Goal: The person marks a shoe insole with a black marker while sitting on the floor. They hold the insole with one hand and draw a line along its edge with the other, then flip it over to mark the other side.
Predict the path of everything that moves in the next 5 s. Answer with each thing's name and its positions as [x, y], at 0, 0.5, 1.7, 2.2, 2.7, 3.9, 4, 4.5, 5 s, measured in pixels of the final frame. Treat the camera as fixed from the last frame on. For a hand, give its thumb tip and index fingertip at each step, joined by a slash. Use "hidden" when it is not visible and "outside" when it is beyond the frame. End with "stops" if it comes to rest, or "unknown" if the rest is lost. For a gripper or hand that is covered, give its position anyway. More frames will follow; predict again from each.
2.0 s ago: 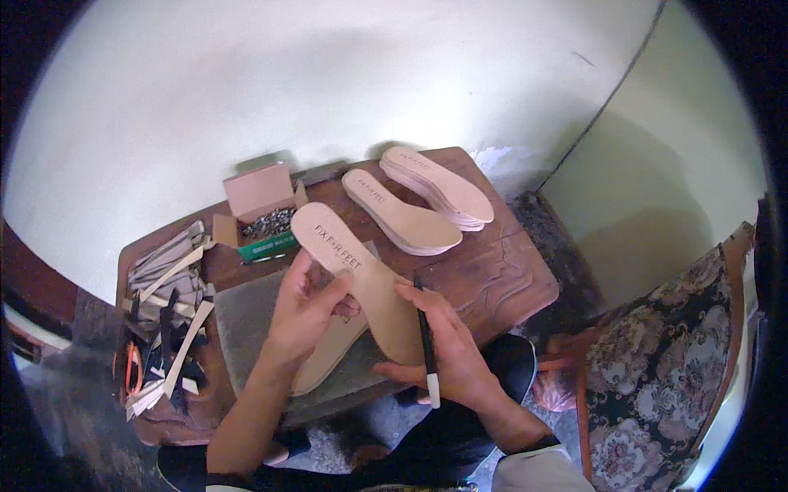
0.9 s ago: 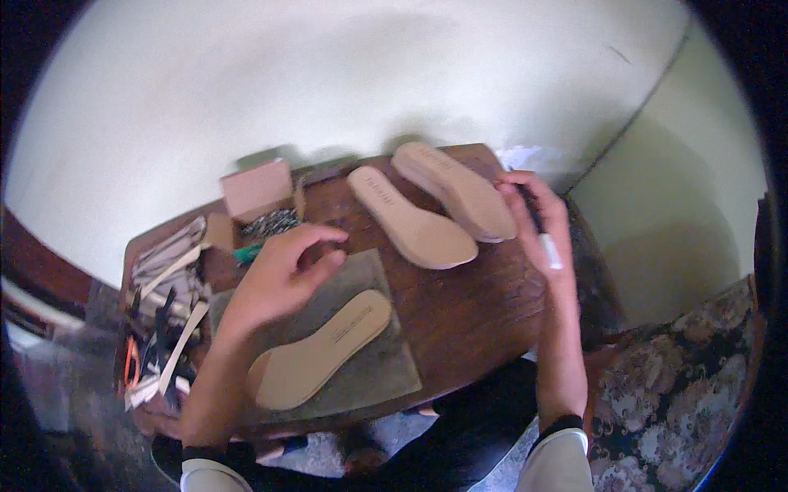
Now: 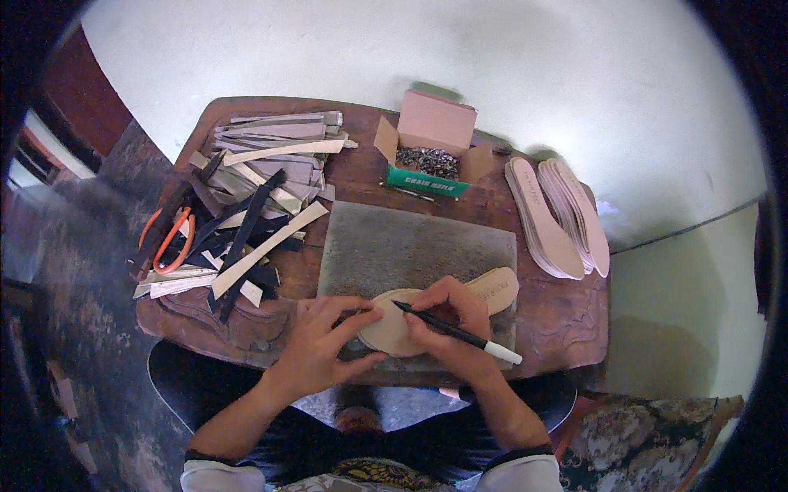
black marker with white end: [457, 332] [448, 341] [446, 340] [446, 338] [457, 338] [454, 336] [454, 336] [465, 335] [482, 330]
left hand: [376, 358]/[380, 315] [369, 362]/[369, 331] stops
right hand: [411, 321]/[420, 309] [403, 324]/[417, 318] [401, 322]/[417, 318] [403, 323]/[418, 317] [411, 320]/[426, 313] [412, 318]/[427, 315] [412, 318]/[427, 315] [420, 318]/[435, 313] [442, 310]/[455, 305]

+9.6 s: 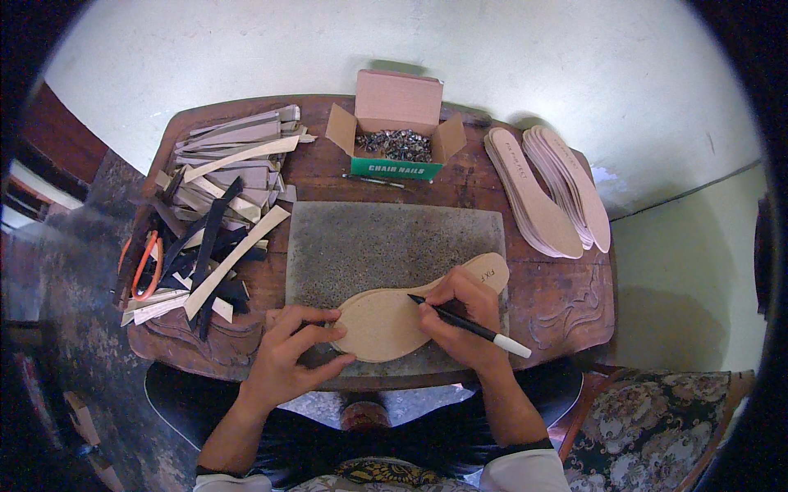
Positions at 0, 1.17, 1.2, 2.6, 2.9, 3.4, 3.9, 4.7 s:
black marker with white end: [469, 325] [445, 372] [446, 372] [444, 372] [461, 365] stops
right hand: [424, 308]/[439, 305] [397, 368]/[408, 359] [396, 369]/[407, 359] [396, 369]/[407, 359] [408, 361]/[421, 353] stops

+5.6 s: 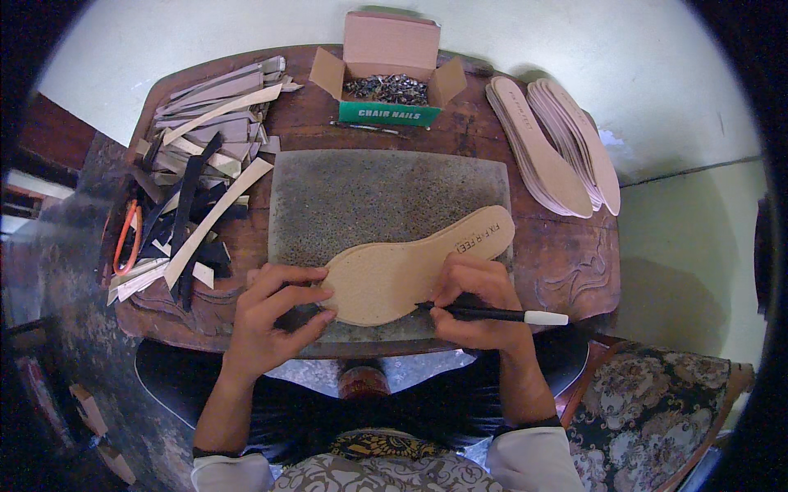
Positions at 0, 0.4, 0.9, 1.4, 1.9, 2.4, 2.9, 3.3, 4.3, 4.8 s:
black marker with white end: [491, 312] [490, 313] [489, 312] [489, 312] [489, 312] [502, 304] [496, 305] [495, 304] [496, 303] [467, 291]
right hand: [436, 311]/[450, 303] [434, 312]/[450, 304] [436, 312]/[449, 304] [437, 312]/[450, 303] [434, 311]/[450, 303] [448, 303]/[463, 294] [441, 307]/[460, 298] [442, 305]/[457, 296] [442, 304]/[456, 294] [425, 311]/[423, 249]

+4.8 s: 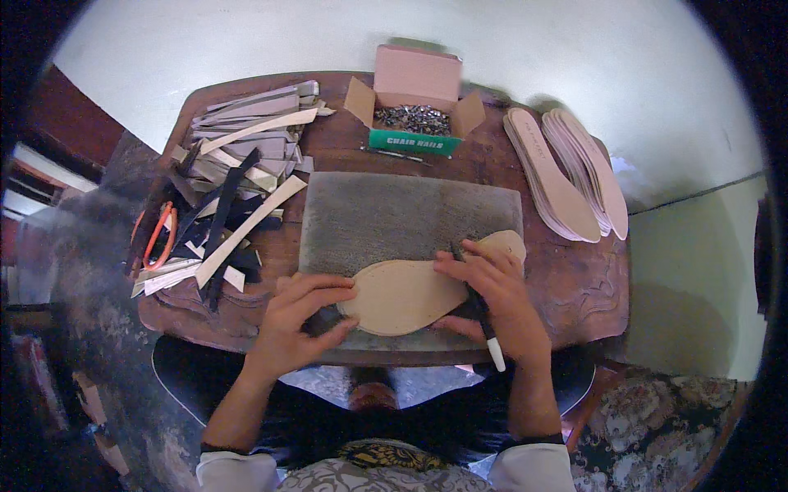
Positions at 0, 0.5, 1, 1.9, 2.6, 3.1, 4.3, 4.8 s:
black marker with white end: [479, 307] [501, 301] [514, 308] [577, 334] [614, 221] [644, 260] [444, 311] [443, 310]
tan shoe insole: [436, 285] [437, 285] [416, 267] [554, 237] [584, 167] [596, 166] stops
tan shoe insole: hidden hidden [458, 279] [458, 279] [458, 279] [458, 279] [434, 289] [433, 288]
left hand: [348, 324]/[351, 293] [343, 323]/[349, 280] [351, 326]/[356, 305] [543, 216]/[532, 170] [559, 132]/[537, 114] [480, 251]/[481, 217] [352, 335]/[357, 307] [352, 333]/[357, 304]
right hand: [440, 326]/[440, 267] [453, 324]/[458, 268] [464, 304]/[477, 251] [533, 335]/[588, 274] [594, 223]/[613, 186] [640, 223]/[620, 193] [392, 299]/[407, 289] [388, 300]/[403, 287]

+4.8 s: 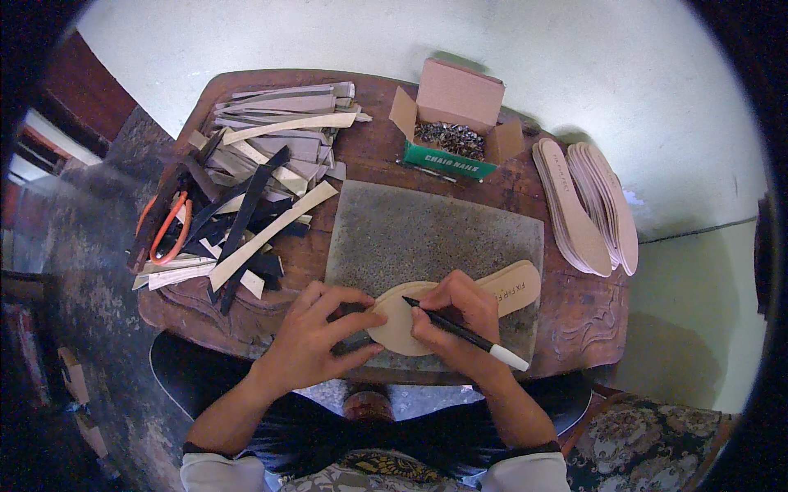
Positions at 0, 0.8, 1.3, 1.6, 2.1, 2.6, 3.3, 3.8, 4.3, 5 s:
black marker with white end: [465, 333] [466, 334] [465, 333] [477, 331] [474, 329] [475, 330] [474, 329] [502, 326] stops
right hand: [412, 319]/[428, 308] [417, 318]/[432, 310] [418, 317]/[431, 311] [428, 311]/[443, 307] [427, 311]/[442, 306] [427, 309]/[442, 304] [427, 310]/[442, 306] [457, 307]/[472, 304] stops

